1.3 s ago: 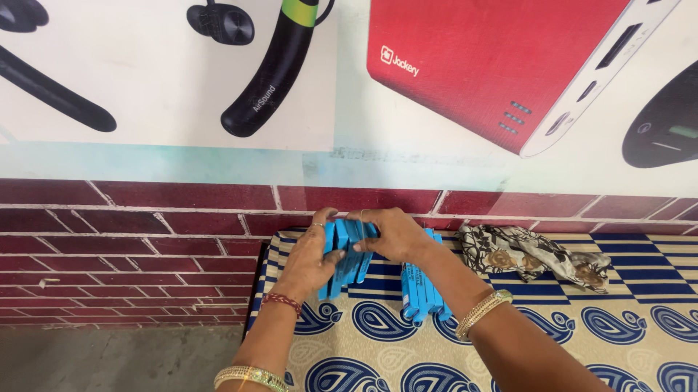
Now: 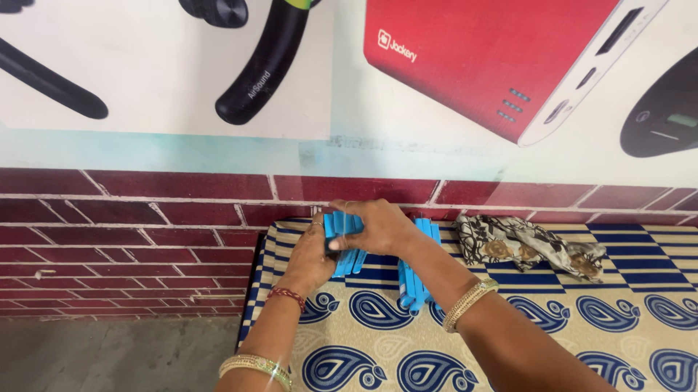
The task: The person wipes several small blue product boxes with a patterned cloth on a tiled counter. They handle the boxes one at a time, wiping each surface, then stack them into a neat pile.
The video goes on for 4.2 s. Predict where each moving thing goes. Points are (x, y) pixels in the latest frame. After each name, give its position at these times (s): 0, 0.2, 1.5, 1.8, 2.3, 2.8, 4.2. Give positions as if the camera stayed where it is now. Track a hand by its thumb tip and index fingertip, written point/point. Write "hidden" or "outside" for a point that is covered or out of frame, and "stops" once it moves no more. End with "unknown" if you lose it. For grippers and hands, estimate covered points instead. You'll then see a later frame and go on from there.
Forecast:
left hand: (334, 256)/(327, 215) (339, 258)/(327, 198) (324, 208)/(328, 202) (309, 236)/(318, 224) (343, 262)/(343, 207) (338, 246)/(329, 207) (349, 246)/(337, 184)
right hand: (333, 249)/(335, 200) (326, 242)/(332, 201) (330, 241)/(337, 214) (328, 243)/(334, 211) (337, 244)/(357, 198) (357, 257)/(357, 222) (355, 247)/(361, 204)

